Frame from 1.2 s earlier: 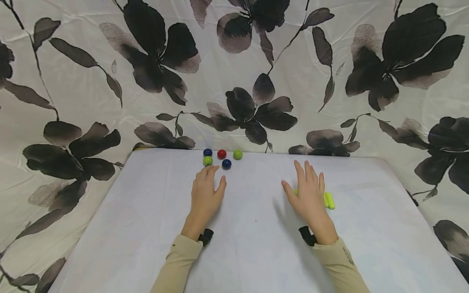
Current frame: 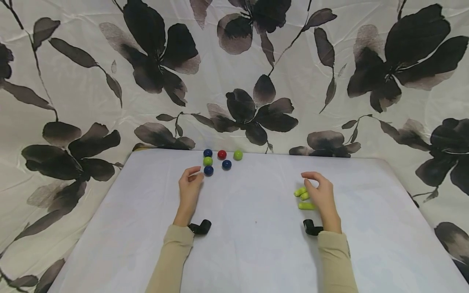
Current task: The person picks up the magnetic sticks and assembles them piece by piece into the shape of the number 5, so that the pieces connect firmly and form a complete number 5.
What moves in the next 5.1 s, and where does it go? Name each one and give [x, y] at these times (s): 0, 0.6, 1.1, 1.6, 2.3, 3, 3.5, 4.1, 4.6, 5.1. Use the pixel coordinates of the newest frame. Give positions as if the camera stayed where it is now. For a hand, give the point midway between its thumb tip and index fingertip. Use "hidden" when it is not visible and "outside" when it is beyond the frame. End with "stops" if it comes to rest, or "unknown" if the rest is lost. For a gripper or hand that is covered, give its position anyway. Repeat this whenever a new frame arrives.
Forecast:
dark blue magnetic ball: [209, 171] [209, 171] [209, 170] [214, 174] [237, 189] [244, 192] stops
lime green magnetic stick: [300, 192] [300, 192] [300, 192] [300, 192] [300, 192] [301, 192] [297, 192] [282, 178] [262, 183] [257, 190]
left hand: [196, 170] [201, 169] [203, 169] [208, 173] [231, 187] [238, 190] stops
right hand: [296, 176] [292, 188] [292, 188] [292, 188] [291, 189] [290, 191] [286, 190] [272, 178] [252, 182] [247, 189]

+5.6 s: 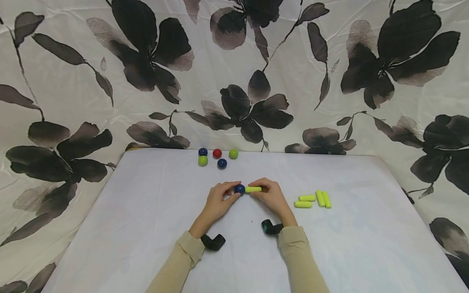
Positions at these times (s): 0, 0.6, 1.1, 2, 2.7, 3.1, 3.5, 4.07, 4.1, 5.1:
dark blue magnetic ball: [222, 164] [222, 164] [222, 164] [222, 164] [223, 165] [233, 170] [247, 158] [269, 155] [269, 157] [269, 190]
right hand: [243, 188] [244, 188] [243, 188] [232, 169] [217, 169] [224, 172] [236, 160] [258, 155] [258, 156] [261, 189]

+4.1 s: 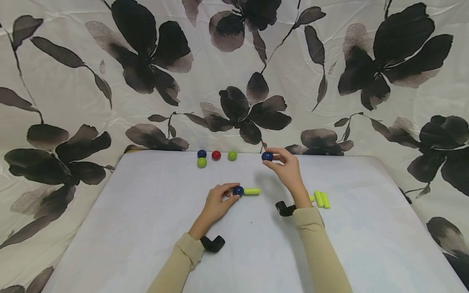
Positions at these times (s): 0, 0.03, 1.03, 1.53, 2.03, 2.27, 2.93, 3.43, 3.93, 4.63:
dark blue magnetic ball: [267, 156] [268, 158] [268, 191] [266, 192] stops
right hand: [257, 156] [257, 157] [260, 190] [258, 192] stops

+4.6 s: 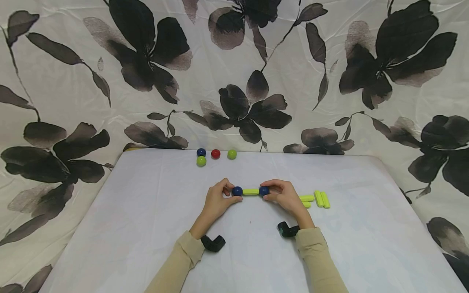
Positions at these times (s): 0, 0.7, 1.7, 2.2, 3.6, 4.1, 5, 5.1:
lime green magnetic stick: [306, 204] [306, 204] [306, 204] [306, 204] [301, 206] [296, 206] [264, 197] [260, 197]
right hand: [255, 190] [255, 190] [255, 191] [256, 190] [293, 206] [289, 206] [257, 196] [253, 196]

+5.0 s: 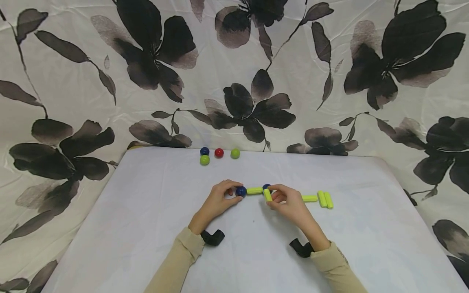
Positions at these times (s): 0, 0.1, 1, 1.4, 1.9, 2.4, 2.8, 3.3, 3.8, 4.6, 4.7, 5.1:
lime green magnetic stick: [267, 196] [264, 196] [241, 206] stops
left hand: [236, 191] [236, 191] [235, 188] [235, 188] [235, 188] [235, 187] [236, 187] [236, 187] [236, 187] [233, 185] [233, 184] [222, 176]
right hand: [260, 195] [256, 195] [234, 203] [234, 202] [236, 200] [260, 182] [261, 188] stops

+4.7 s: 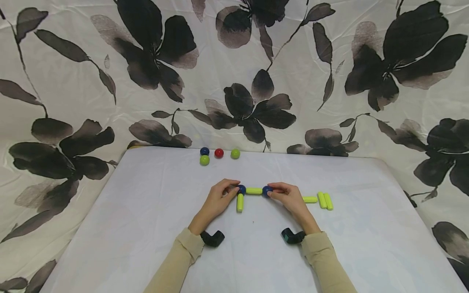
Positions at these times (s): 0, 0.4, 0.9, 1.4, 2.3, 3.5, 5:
lime green magnetic ball: [204, 160] [204, 160] [204, 160] [204, 160] [203, 161] [222, 186] [240, 216]
left hand: [233, 185] [222, 176] [200, 164] [201, 160] [201, 159] [218, 182] [236, 215]

